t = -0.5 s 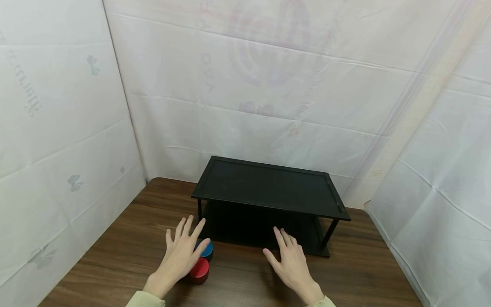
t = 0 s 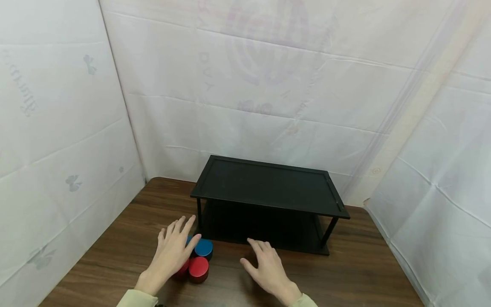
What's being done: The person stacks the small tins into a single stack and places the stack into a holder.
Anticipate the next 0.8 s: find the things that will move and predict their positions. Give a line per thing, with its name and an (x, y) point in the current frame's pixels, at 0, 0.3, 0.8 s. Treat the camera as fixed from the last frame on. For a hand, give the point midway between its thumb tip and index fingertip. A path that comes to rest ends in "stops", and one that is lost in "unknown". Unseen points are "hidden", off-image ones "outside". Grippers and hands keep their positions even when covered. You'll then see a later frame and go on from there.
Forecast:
left hand: (190, 226) (186, 227) (184, 210)
right hand: (237, 250) (222, 259) (206, 269)

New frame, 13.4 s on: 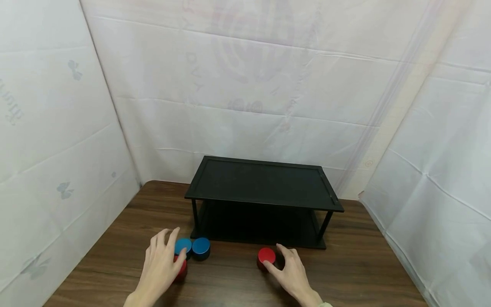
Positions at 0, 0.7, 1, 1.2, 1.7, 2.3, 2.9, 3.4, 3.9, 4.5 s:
small red tin: (181, 269) (181, 269) (181, 269) (179, 267) (179, 266) (179, 266) (180, 265) (183, 262) (192, 258) (201, 254)

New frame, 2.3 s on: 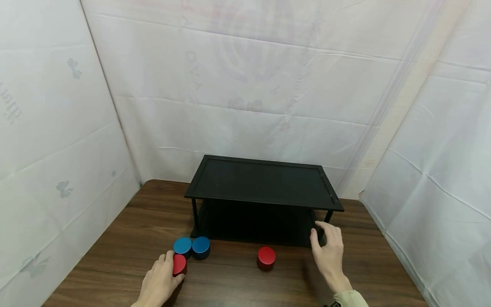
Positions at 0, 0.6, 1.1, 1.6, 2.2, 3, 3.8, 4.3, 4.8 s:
small red tin: (179, 265) (180, 264) (183, 261) (192, 257) (201, 253) (211, 249) (219, 245) (223, 244) (225, 243)
left hand: (172, 268) (172, 267) (178, 262) (187, 258) (196, 254) (206, 249) (215, 246) (219, 245) (222, 245)
right hand: (309, 227) (318, 219) stops

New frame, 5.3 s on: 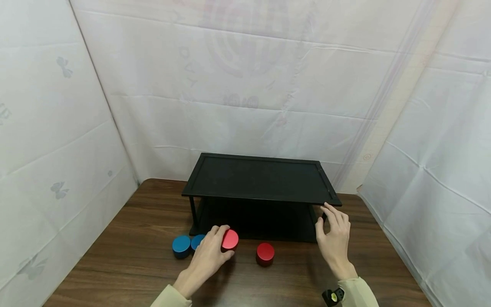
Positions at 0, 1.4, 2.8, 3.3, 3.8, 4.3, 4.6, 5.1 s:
small red tin: (229, 240) (244, 242) (254, 243) (258, 244) (261, 245) (264, 246) (265, 247) (268, 247)
left hand: (226, 242) (240, 242) (250, 243) (255, 244) (258, 245) (261, 247) stops

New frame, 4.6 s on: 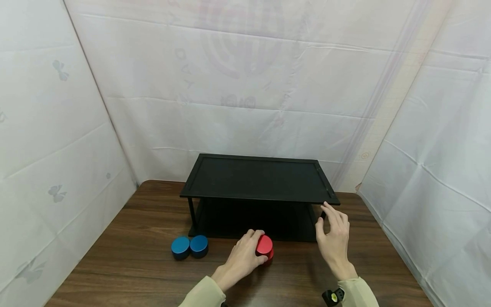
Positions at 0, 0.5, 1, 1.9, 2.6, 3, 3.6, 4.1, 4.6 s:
left hand: (261, 247) (263, 247) (264, 248) (264, 248) (264, 246) (264, 246) (259, 238) (241, 233) (228, 231)
right hand: (316, 213) (316, 214) (315, 215) (314, 217) (311, 219) (307, 223) (302, 225) stops

